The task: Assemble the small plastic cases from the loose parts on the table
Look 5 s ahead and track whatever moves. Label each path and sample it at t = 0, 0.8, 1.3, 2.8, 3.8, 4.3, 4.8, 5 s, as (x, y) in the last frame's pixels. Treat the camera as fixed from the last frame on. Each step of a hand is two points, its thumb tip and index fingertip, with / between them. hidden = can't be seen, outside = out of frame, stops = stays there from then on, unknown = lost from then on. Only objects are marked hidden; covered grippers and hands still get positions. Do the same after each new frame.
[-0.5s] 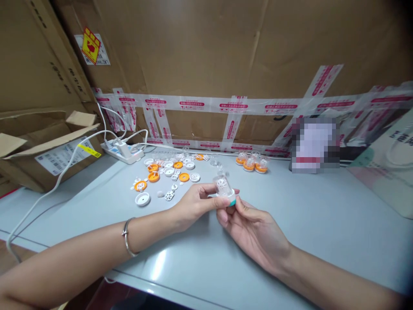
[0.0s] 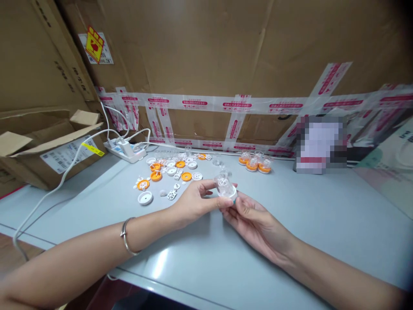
teal and white plastic case: (228, 195) (229, 197) (230, 204) (221, 206) (228, 198) (230, 201) (227, 202) (227, 203)
clear plastic dome cap: (224, 183) (226, 186) (226, 190) (217, 202) (199, 188) (200, 193) hidden hidden
left hand: (233, 201)/(236, 189) (232, 201)/(232, 194) (233, 208)/(235, 207) (214, 206)/(226, 198) (205, 191)/(202, 185) (228, 216)/(226, 188) (228, 207)/(229, 193) (228, 208)/(231, 194)
right hand: (232, 197)/(224, 189) (237, 194)/(229, 196) (235, 208)/(230, 204) (219, 212)/(211, 196) (232, 196)/(225, 198) (236, 200)/(223, 197) (229, 213)/(219, 191) (232, 207)/(218, 195)

